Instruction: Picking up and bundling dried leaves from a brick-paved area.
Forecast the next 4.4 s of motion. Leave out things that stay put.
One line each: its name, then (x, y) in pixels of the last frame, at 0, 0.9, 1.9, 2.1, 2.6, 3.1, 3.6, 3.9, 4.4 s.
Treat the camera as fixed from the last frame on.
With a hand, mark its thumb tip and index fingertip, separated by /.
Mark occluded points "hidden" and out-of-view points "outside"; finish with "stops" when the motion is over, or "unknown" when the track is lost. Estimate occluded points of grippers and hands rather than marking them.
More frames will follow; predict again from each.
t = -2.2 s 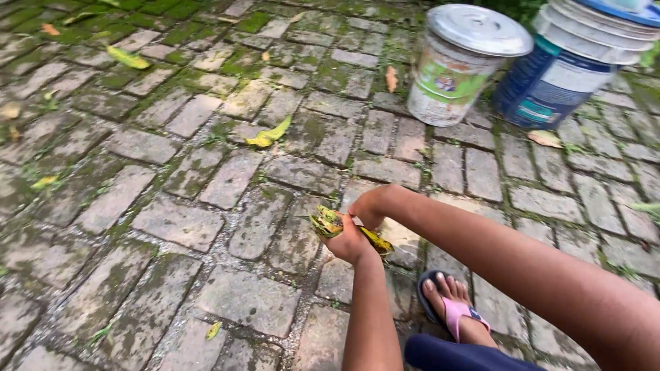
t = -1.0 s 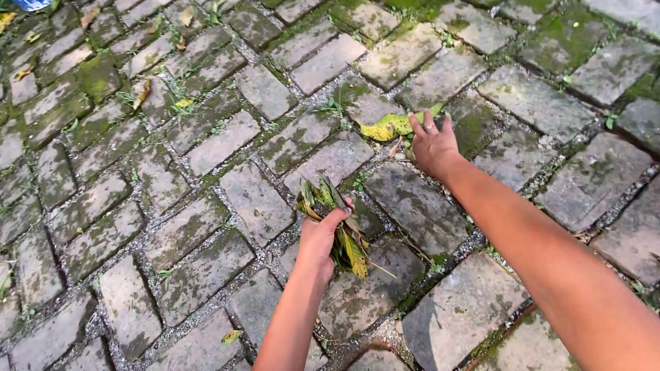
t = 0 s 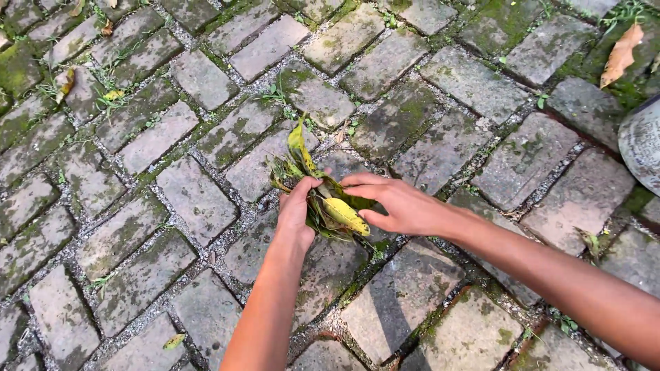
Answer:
bundle of green and yellow leaves: (322, 201) (345, 192) (386, 137) (384, 145) (365, 151) (366, 162) (388, 153) (386, 120) outside
long curved yellow speckled leaf: (300, 144) (334, 140) (369, 67) (367, 80) (332, 93) (354, 104) (411, 84) (413, 67) hidden
small oval yellow-green leaf: (345, 215) (395, 264) (395, 264) (395, 264) (397, 263) (404, 182) hidden hidden hidden
left hand: (317, 179)/(323, 174) (339, 157)/(348, 162) (388, 100)/(392, 112) (387, 111)/(388, 121) (364, 121)/(363, 128) (369, 137)/(368, 142) (391, 104)/(361, 119) (337, 98)/(373, 96) outside
right hand: (364, 216)/(346, 192) (357, 236)/(350, 172) (375, 169)/(390, 112) (386, 174)/(404, 123) (415, 272)/(423, 244) (421, 178)/(423, 183) (399, 112)/(399, 101) (365, 123)/(391, 95) outside

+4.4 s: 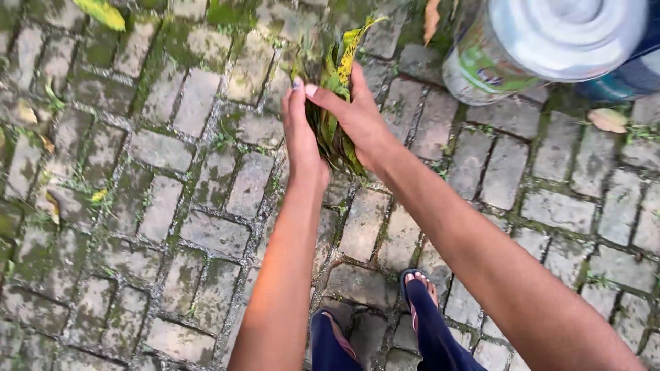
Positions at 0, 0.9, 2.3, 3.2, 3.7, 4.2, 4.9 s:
bundle of green and yellow leaves: (332, 113) hidden hidden hidden hidden hidden outside

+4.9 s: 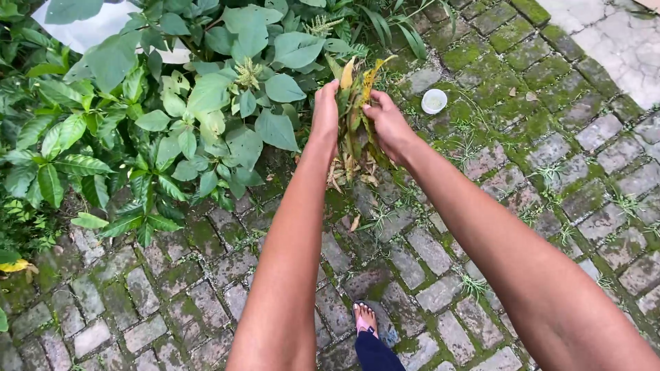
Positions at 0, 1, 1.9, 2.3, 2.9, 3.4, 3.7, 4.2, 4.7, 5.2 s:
bundle of green and yellow leaves: (353, 115) (326, 162) hidden hidden hidden hidden hidden hidden hidden hidden
left hand: (332, 81)/(338, 83) (303, 177)/(287, 176) outside outside outside unknown
right hand: (365, 106)/(363, 92) (331, 169)/(323, 165) outside outside outside outside outside outside outside outside

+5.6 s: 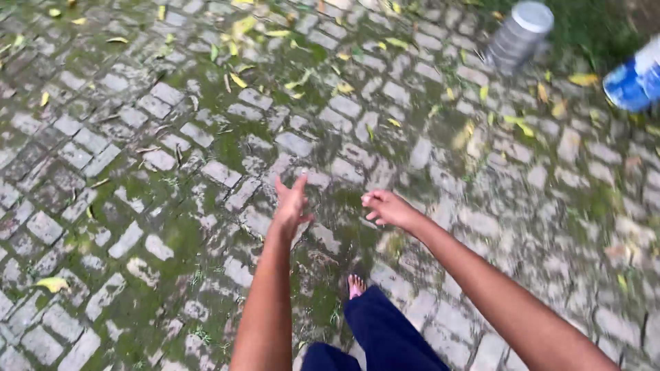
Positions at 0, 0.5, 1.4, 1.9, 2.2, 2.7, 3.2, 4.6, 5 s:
left hand: (305, 176)/(275, 178) (261, 106)/(239, 121) (250, 71)/(238, 86) (263, 102)/(253, 111) (256, 93)/(258, 99) (260, 80)/(265, 82) (254, 94)/(257, 98) (256, 87)/(259, 89) (258, 86)/(260, 89)
right hand: (366, 200)/(363, 199) (310, 124)/(308, 128) (285, 102)/(286, 107) (300, 151)/(300, 151) (300, 160)/(303, 161) (258, 90)/(259, 89) (280, 97)/(278, 99) (314, 93)/(318, 82) (309, 95)/(310, 92)

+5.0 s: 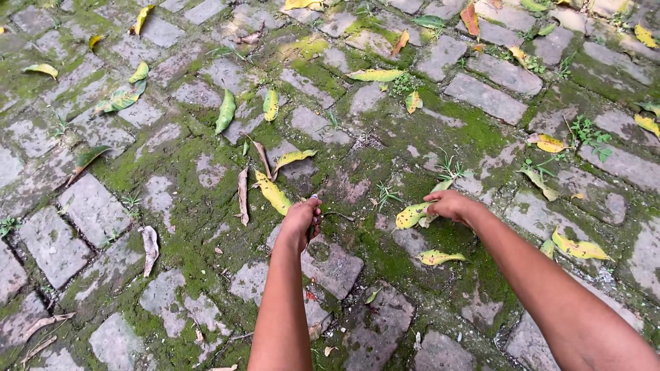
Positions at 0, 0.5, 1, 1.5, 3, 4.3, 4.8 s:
long pale green leaf: (437, 193) (439, 180) (418, 220) (350, 193) (316, 220) (313, 230) (349, 241)
yellow-green leaf with dark spots: (412, 215) (412, 215) (402, 209) (338, 170) (282, 189) (278, 194) (322, 207)
small tapered yellow leaf: (439, 258) (439, 258) (439, 258) (439, 258) (354, 186) (282, 181) hidden
left hand: (316, 199)/(319, 206) (309, 198)/(314, 205) (305, 194)/(311, 201) (328, 181)/(319, 197) (308, 192)/(301, 194) (308, 195)/(299, 194) (355, 206)/(358, 210)
right hand: (425, 213)/(423, 201) (448, 192)/(445, 192) (421, 216)/(421, 222) (358, 190)/(352, 186) (377, 192)/(377, 203) (339, 304)/(337, 294) (362, 214)/(361, 212)

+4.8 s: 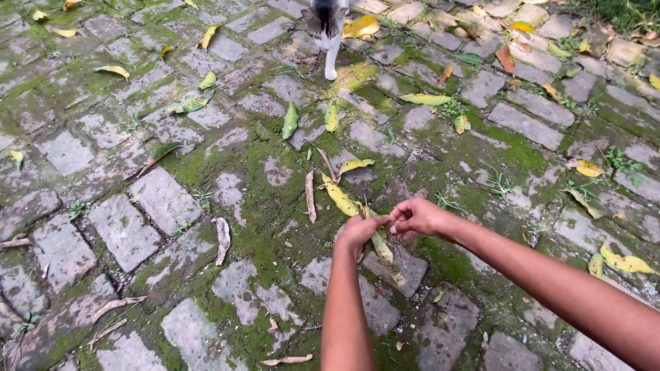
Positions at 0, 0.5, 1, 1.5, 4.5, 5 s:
long pale green leaf: (383, 250) (419, 275) (398, 330) hidden hidden (270, 211)
yellow-green leaf with dark spots: (366, 214) (412, 212) (407, 266) outside hidden (251, 177)
left hand: (385, 220)/(386, 224) (425, 225)/(408, 224) (428, 290)/(411, 294) outside (370, 311)/(373, 319) (269, 175)/(268, 186)
right hand: (392, 227)/(391, 225) (433, 229)/(426, 221) (428, 292)/(437, 307) outside (434, 210)/(405, 196) (345, 232)/(329, 229)

